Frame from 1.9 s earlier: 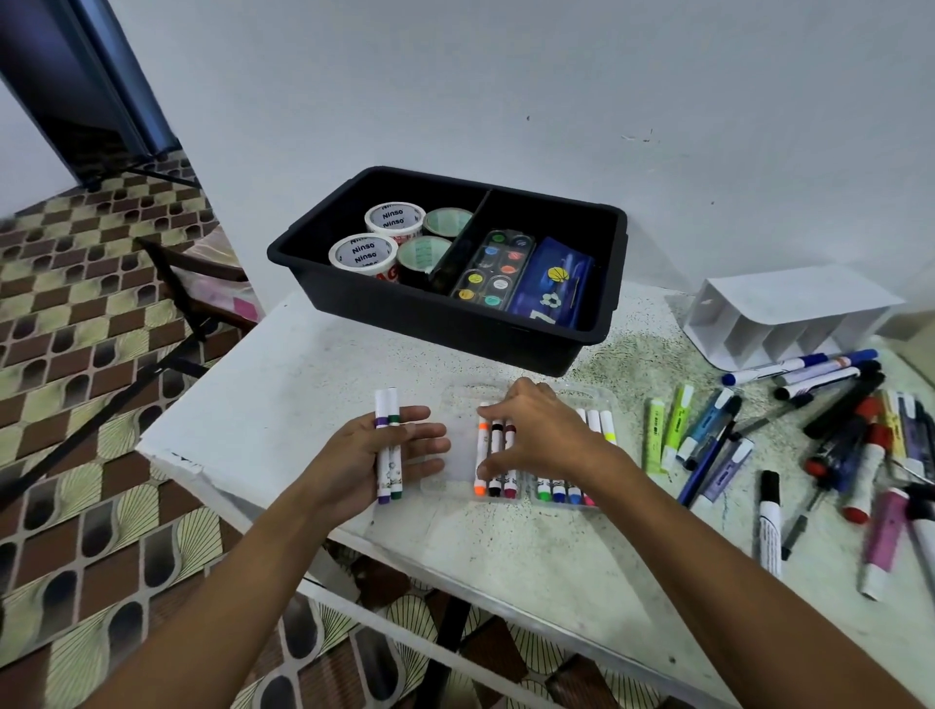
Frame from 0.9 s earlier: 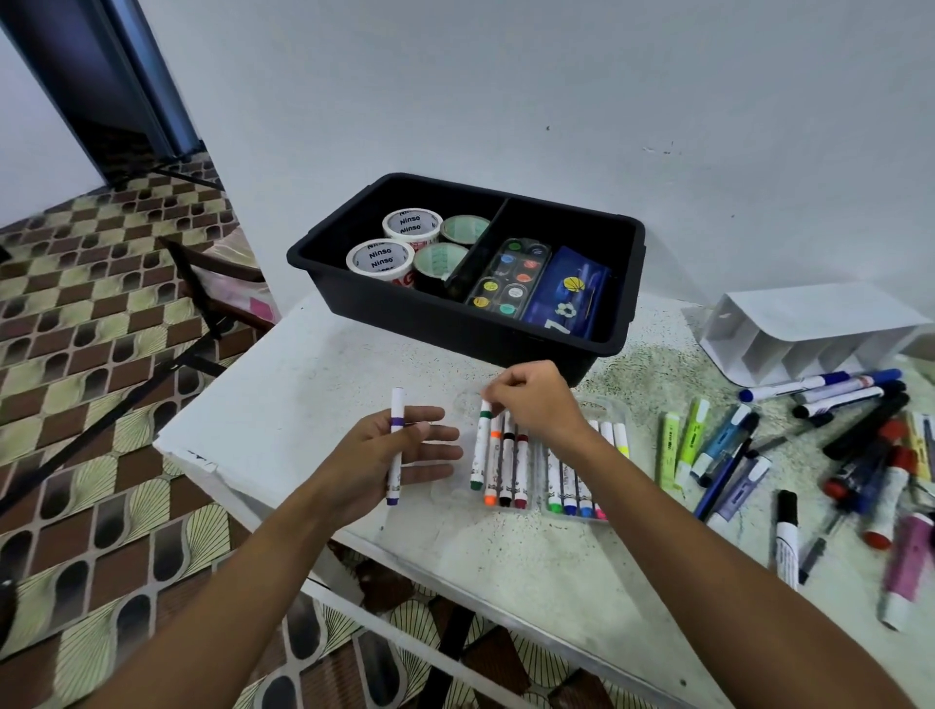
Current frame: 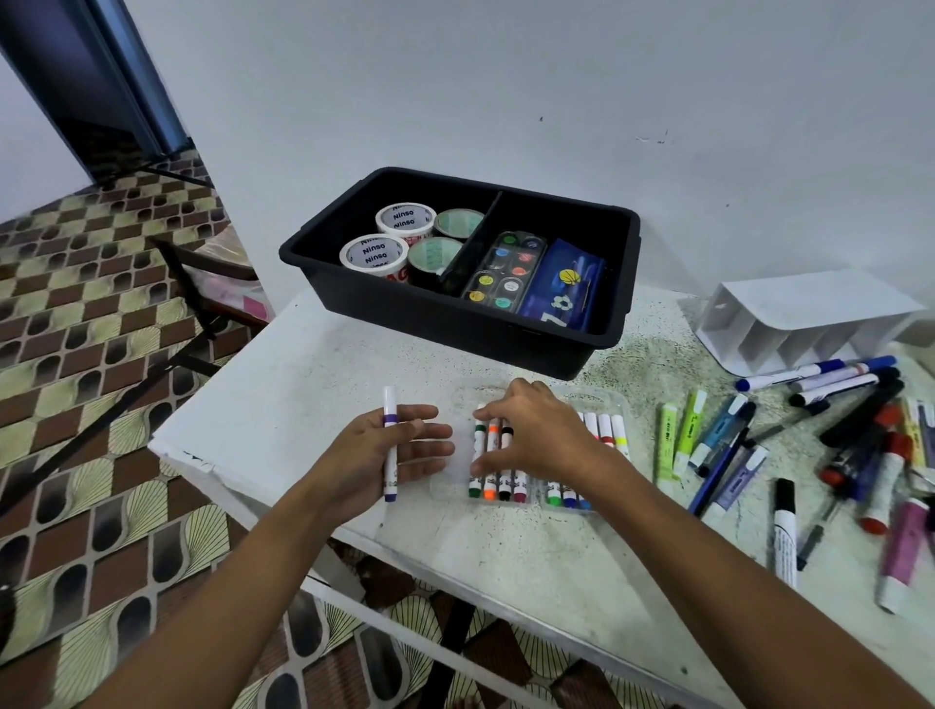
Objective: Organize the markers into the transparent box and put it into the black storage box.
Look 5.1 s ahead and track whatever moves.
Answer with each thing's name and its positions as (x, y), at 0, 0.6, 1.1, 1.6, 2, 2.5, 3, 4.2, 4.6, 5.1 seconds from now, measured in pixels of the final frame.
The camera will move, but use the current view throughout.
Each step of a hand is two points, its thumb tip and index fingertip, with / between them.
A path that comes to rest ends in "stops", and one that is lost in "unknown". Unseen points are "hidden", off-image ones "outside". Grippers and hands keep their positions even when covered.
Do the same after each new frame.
white marker with purple band: (390, 443) (435, 427) (463, 449) (463, 455) (462, 442) stops
left hand: (421, 423)/(441, 415) (453, 413)/(438, 372) (465, 497)/(471, 440) (464, 492)/(464, 466) (479, 489)/(475, 456) (545, 489)/(533, 413) (763, 514)/(743, 439) (824, 480)/(783, 412) outside/(933, 467) outside/(921, 471)
right hand: (467, 466)/(475, 404) (455, 378)/(455, 383) (470, 397)/(470, 413) (457, 405)/(474, 402) (494, 415)/(498, 402) (553, 464)/(561, 416) (824, 468)/(837, 431) outside outside outside

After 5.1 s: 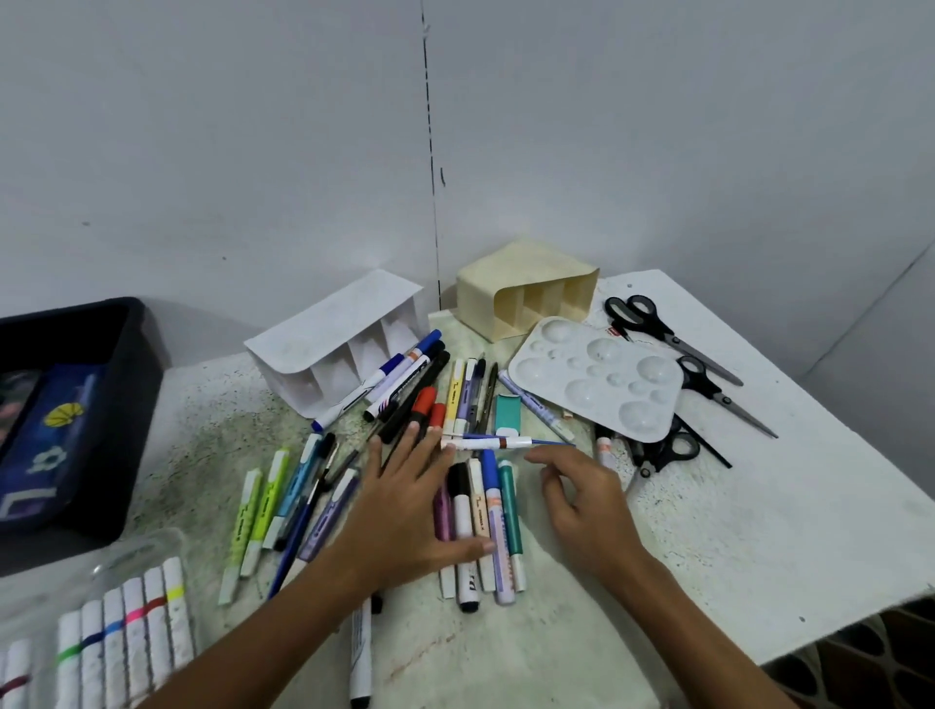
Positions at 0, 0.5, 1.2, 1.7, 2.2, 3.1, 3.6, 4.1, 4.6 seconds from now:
white paint palette: (596, 377) (596, 377) (596, 377) (596, 377) (596, 377) (596, 377) (598, 378) (575, 383) (606, 341)
white marker with brown band: (488, 443) (496, 441) (524, 441) hidden hidden (499, 441) (480, 442) stops
left hand: (496, 540)/(454, 434) (444, 496)/(409, 411) (376, 594)/(316, 462) (356, 568)/(294, 453) (362, 584)/(270, 472) (314, 516)/(290, 465) (395, 500)/(387, 471) (534, 449)/(496, 386) (538, 451)/(499, 384)
right hand: (550, 469)/(522, 454) (510, 464)/(491, 448) (429, 508)/(434, 449) (466, 465)/(453, 425) (453, 468)/(453, 429) (484, 460)/(472, 427) (538, 405)/(527, 376) (568, 436)/(564, 342) (633, 372)/(616, 333)

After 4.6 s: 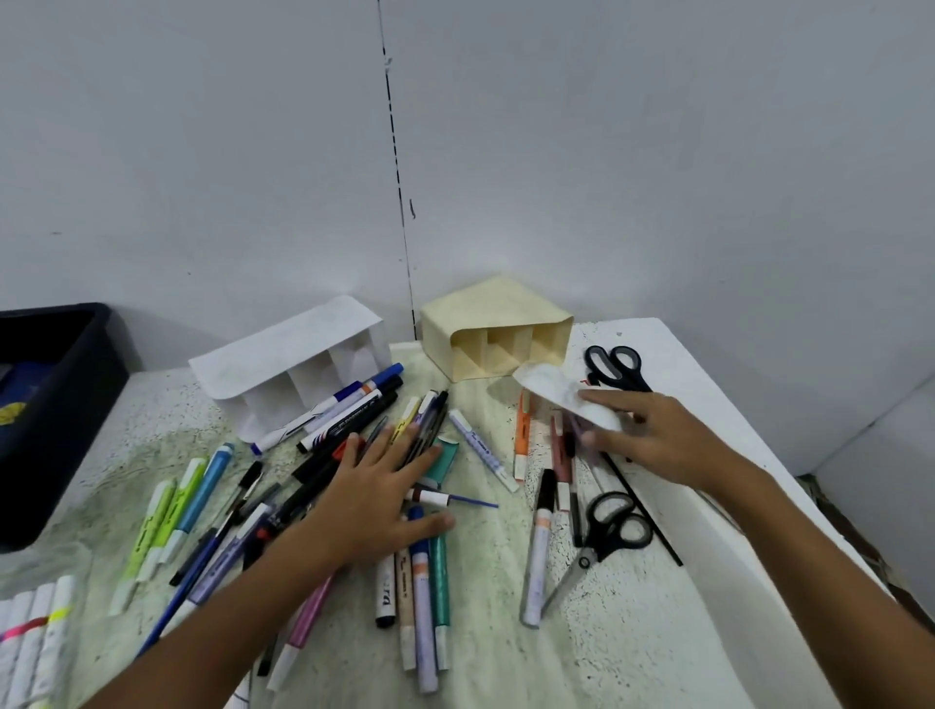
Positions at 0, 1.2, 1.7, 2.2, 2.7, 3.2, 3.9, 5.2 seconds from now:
transparent marker box: (32, 634) (32, 634) (32, 634) (32, 634) (32, 634) outside outside outside
white paint palette: (573, 398) (500, 454) (490, 451) (535, 432) stops
white marker with brown band: (416, 496) (416, 496) (416, 496) (416, 496) (409, 463) stops
left hand: (453, 521)/(440, 434) (434, 467)/(418, 411) (431, 488)/(418, 424) (371, 561)/(347, 454) (279, 615)/(272, 497) outside outside outside
right hand: (581, 442)/(575, 394) (460, 523)/(485, 473) (461, 509)/(477, 473) (438, 506)/(426, 463) (385, 517)/(413, 446) outside outside outside

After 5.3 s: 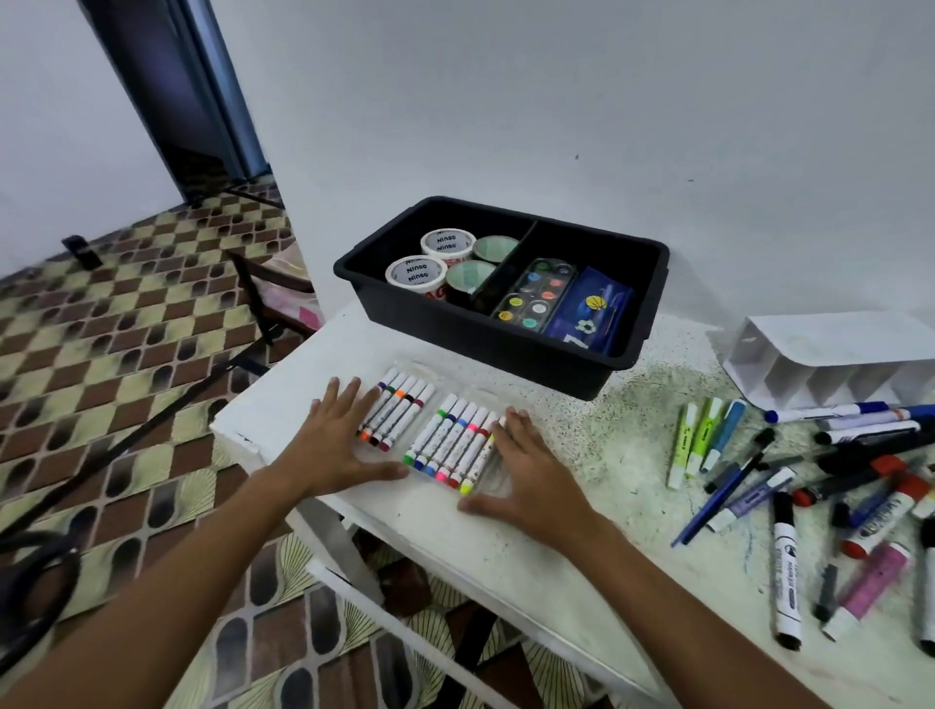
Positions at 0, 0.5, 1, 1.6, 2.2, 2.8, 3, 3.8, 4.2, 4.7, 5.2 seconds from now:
transparent marker box: (424, 425) (414, 422) (410, 419) (443, 420) stops
white tiered pen organizer: (833, 360) (833, 360) (833, 360) (833, 360) (833, 360) (833, 360) (833, 360) (846, 363) (865, 269) (888, 294) (905, 301)
left hand: (405, 472)/(378, 382) (393, 462)/(369, 380) (482, 487)/(478, 400) (806, 587)/(807, 496) (789, 543)/(759, 491) (925, 564)/(903, 491) (910, 542)/(887, 484) (815, 417)/(798, 322) (881, 324)/(801, 236) (873, 345)/(841, 252) (816, 388)/(786, 296)
right hand: (451, 500)/(496, 408) (442, 495)/(485, 405) (517, 475)/(529, 412) (869, 546)/(858, 493) (851, 562)/(831, 519) outside outside (848, 384)/(791, 303) (860, 310)/(871, 226) (861, 338)/(881, 269) (865, 356)/(922, 304)

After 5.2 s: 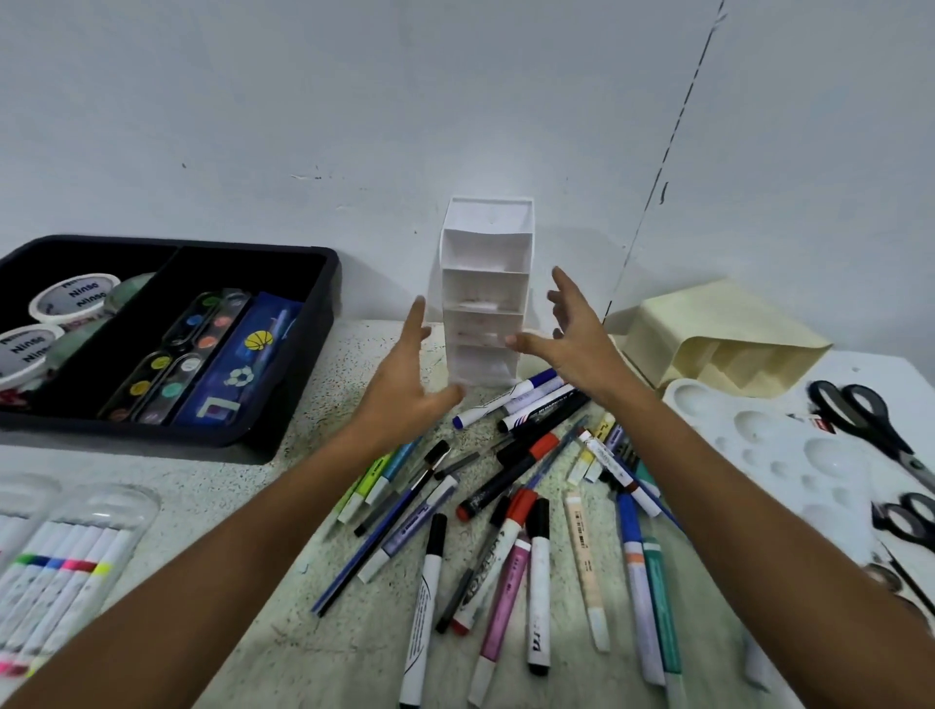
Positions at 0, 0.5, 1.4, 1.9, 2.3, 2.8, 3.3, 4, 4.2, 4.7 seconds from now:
yellow highlighter: (590, 447) (590, 447) (590, 447) (590, 447) (585, 465) (559, 379) (485, 192) (515, 220) stops
purple highlighter: (606, 449) (606, 449) (606, 449) (613, 440) (622, 436) (600, 359) (535, 184) (536, 221) stops
left hand: (469, 388)/(424, 296) (451, 500)/(441, 435) (561, 455)/(569, 407) (597, 452)/(608, 399) (599, 454)/(607, 408) (556, 359)/(565, 325) (475, 190)/(483, 168) (515, 231)/(514, 217) (512, 232)/(513, 217) (458, 293)/(469, 239)
right hand: (502, 344)/(549, 274) (537, 488)/(542, 460) (616, 433)/(634, 391) (602, 445)/(629, 411) (614, 433)/(639, 390) (600, 333)/(613, 304) (543, 173)/(537, 158) (527, 238)/(530, 222) (522, 235)/(524, 224) (543, 270)/(540, 230)

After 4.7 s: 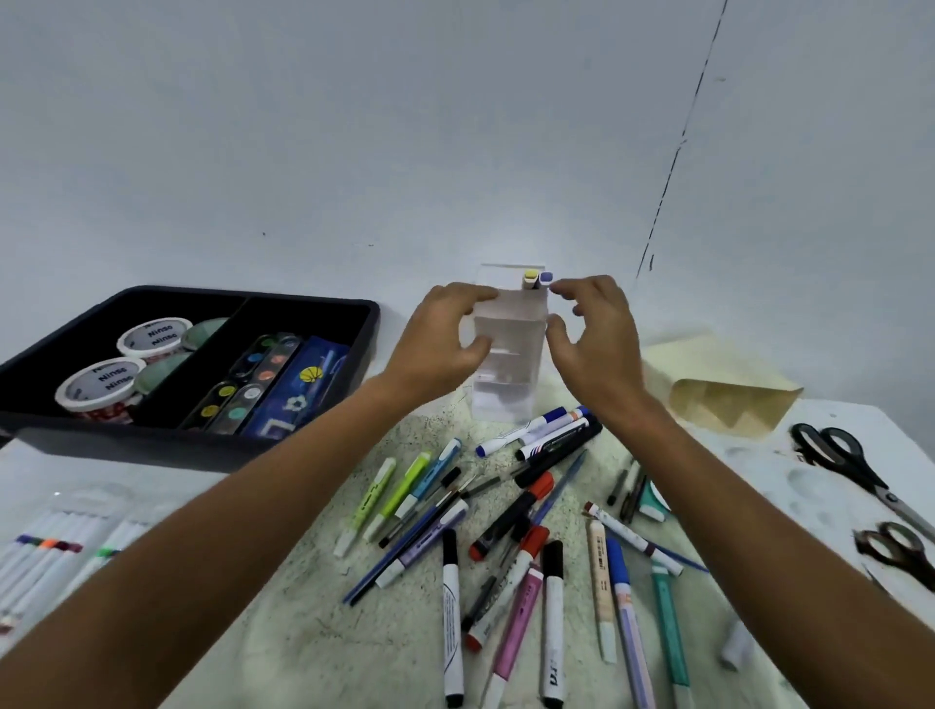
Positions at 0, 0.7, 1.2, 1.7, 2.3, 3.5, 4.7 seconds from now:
lime green highlighter: (397, 494) (394, 502) (388, 486) (412, 506) (460, 392) (497, 281) (498, 280)
blue highlighter: (428, 478) (428, 482) (441, 473) (496, 462) (514, 398) (512, 277) (512, 282)
left hand: (486, 335)/(495, 294) (427, 470)/(425, 446) (426, 452)/(424, 429) (460, 465)/(440, 453) (463, 385)/(464, 347) (499, 295)/(498, 277) (512, 295)/(514, 260)
right hand: (554, 319)/(550, 289) (426, 465)/(457, 440) (456, 464)/(480, 444) (508, 442)/(521, 430) (528, 387)/(530, 367) (506, 293)/(512, 281) (532, 296)/(524, 271)

